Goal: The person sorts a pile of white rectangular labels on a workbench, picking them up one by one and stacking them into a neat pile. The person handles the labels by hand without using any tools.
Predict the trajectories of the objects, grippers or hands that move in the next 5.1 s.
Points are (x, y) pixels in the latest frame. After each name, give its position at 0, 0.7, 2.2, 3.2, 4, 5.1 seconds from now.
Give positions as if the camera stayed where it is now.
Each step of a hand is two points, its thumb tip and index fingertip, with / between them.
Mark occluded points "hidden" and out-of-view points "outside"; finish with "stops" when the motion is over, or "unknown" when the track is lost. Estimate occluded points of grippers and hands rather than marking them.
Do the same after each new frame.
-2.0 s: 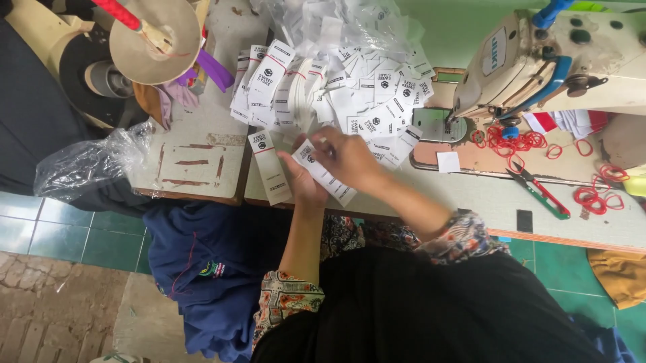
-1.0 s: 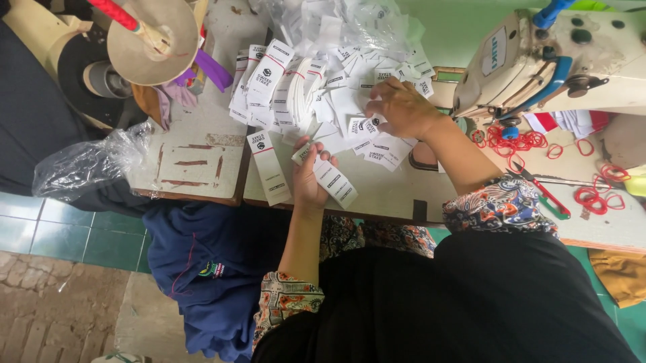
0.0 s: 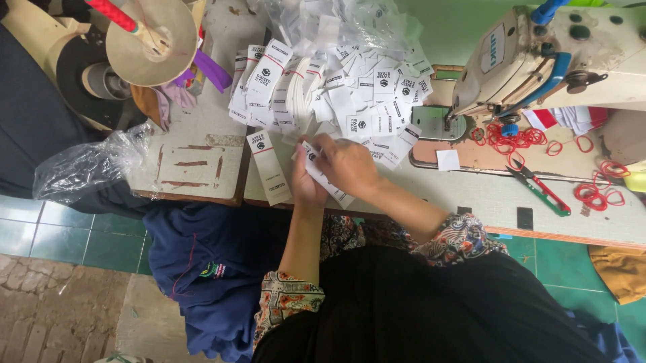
white printed label: (367, 125) (365, 125) (368, 122) (370, 121) (365, 125) (315, 153)
left hand: (295, 147)/(303, 137) (307, 145)/(304, 136) (308, 147)/(303, 135) (303, 146)/(305, 141) stops
right hand: (320, 160)/(320, 149) (370, 125)/(369, 117) (363, 120)/(356, 113) (369, 129)/(362, 114) (367, 127)/(360, 118) (311, 158)/(318, 150)

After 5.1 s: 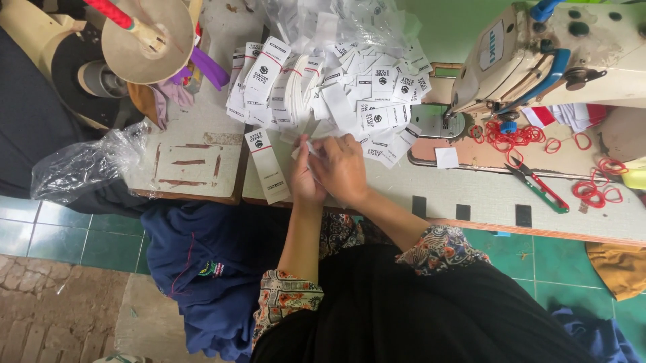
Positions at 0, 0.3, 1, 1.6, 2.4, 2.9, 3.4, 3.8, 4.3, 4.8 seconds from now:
stack of white labels: (321, 169) (324, 165) (329, 174) (326, 175) (329, 182) (320, 169) (329, 176) (326, 177) (325, 178) (323, 172)
white printed label: (384, 118) (384, 118) (384, 118) (379, 116) (315, 154) hidden hidden hidden hidden hidden
white printed label: hidden hidden hidden hidden (383, 115) (383, 115) (383, 115) (383, 115) (322, 173) hidden
left hand: (299, 143)/(306, 138) (293, 143)/(307, 141) (299, 146)/(298, 135) (297, 146)/(299, 131) (296, 145)/(315, 132) (293, 146)/(299, 138) (296, 147)/(299, 136) (291, 148)/(308, 140) (277, 152)/(304, 140) (294, 144)/(300, 136)
right hand: (312, 157)/(318, 149) (318, 171)/(325, 156) (351, 170)/(342, 149) (383, 119)/(380, 115) (310, 154)/(308, 140) (327, 187)/(316, 162) (365, 131)/(359, 118) (385, 119)/(386, 112) (322, 169)/(322, 153) (317, 175)/(327, 157)

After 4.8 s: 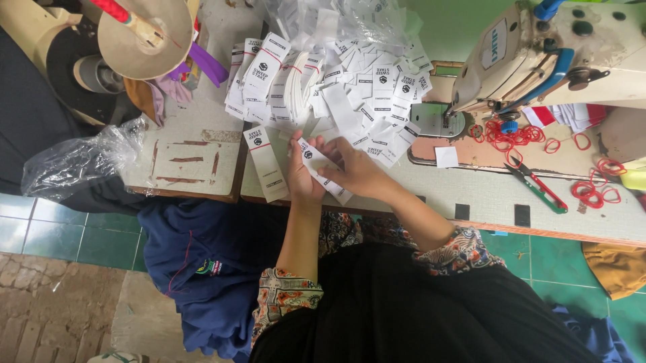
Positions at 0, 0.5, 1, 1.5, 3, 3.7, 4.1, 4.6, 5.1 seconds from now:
white printed label: hidden hidden hidden hidden hidden hidden hidden (347, 107) (345, 141)
right hand: (316, 172)/(326, 155) (326, 172)/(330, 153) (353, 128)/(357, 125) (344, 129)/(349, 116) (351, 133)/(339, 125) (316, 146)/(308, 141) (307, 150)/(305, 143) (376, 116)/(375, 107) (353, 135)/(348, 133)

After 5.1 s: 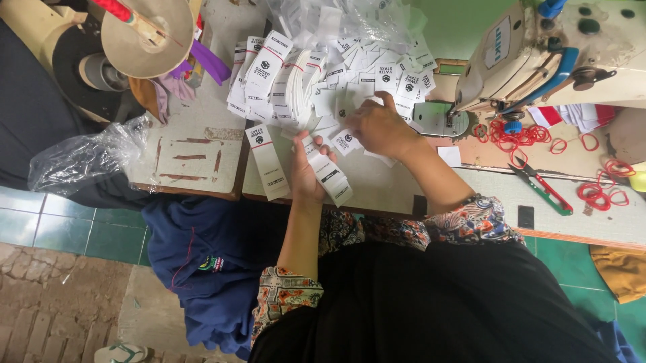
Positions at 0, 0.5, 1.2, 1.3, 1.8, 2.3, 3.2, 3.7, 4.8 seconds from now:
white printed label: (349, 139) (311, 152) hidden hidden hidden hidden hidden hidden hidden
right hand: (357, 133)/(352, 131) (315, 163)/(311, 155) (387, 113)/(379, 102) (384, 112)/(378, 101) (341, 139)/(337, 139) (328, 167)/(321, 170) (332, 179)/(326, 161) (323, 169)/(312, 165) (362, 100)/(363, 101)

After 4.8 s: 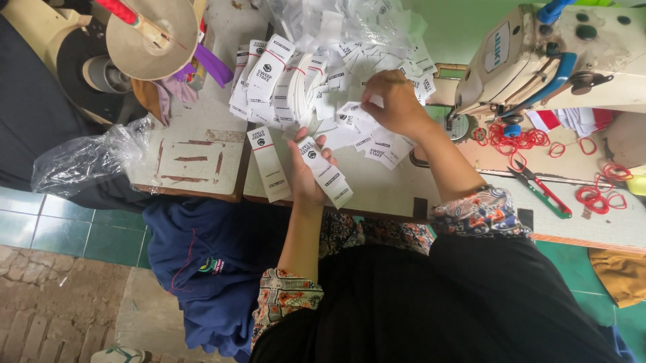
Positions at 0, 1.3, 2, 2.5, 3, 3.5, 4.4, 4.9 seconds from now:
white printed label: hidden (387, 92) (318, 162) hidden hidden hidden hidden hidden
white printed label: (409, 92) (409, 92) (409, 92) (413, 91) (408, 89) (321, 165) hidden hidden
left hand: (289, 145)/(305, 130) (305, 142)/(315, 131) (281, 148)/(313, 128) (310, 141)/(315, 131) (307, 142)/(311, 130) (293, 146)/(303, 128) (309, 144)/(314, 130) (303, 144)/(305, 130)
right hand: (363, 104)/(364, 105) (381, 112)/(401, 110) (323, 165)/(327, 149) (398, 102)/(408, 94) (407, 101)/(409, 92) (328, 161)/(321, 145) (392, 125)/(388, 100) (388, 119)/(382, 100)

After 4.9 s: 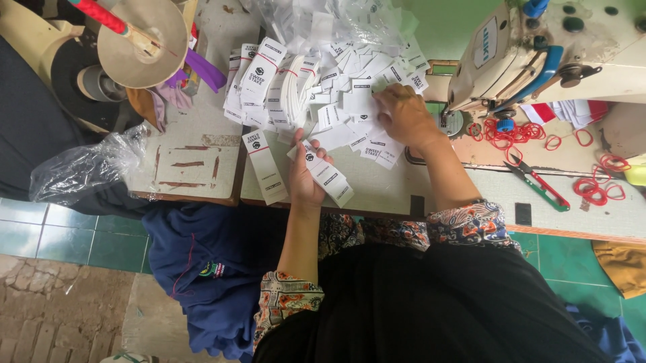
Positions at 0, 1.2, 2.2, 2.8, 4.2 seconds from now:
stack of white labels: (327, 175) (328, 176) (321, 172) (326, 178) (313, 161)
left hand: (298, 145)/(300, 131) (299, 145)/(302, 131) (277, 144)/(301, 125) (304, 143)/(296, 126) (306, 143)/(301, 126)
right hand: (382, 118)/(376, 98) (349, 115)/(357, 101) (325, 165)/(321, 155) (324, 169)/(327, 142) (318, 182)/(316, 165)

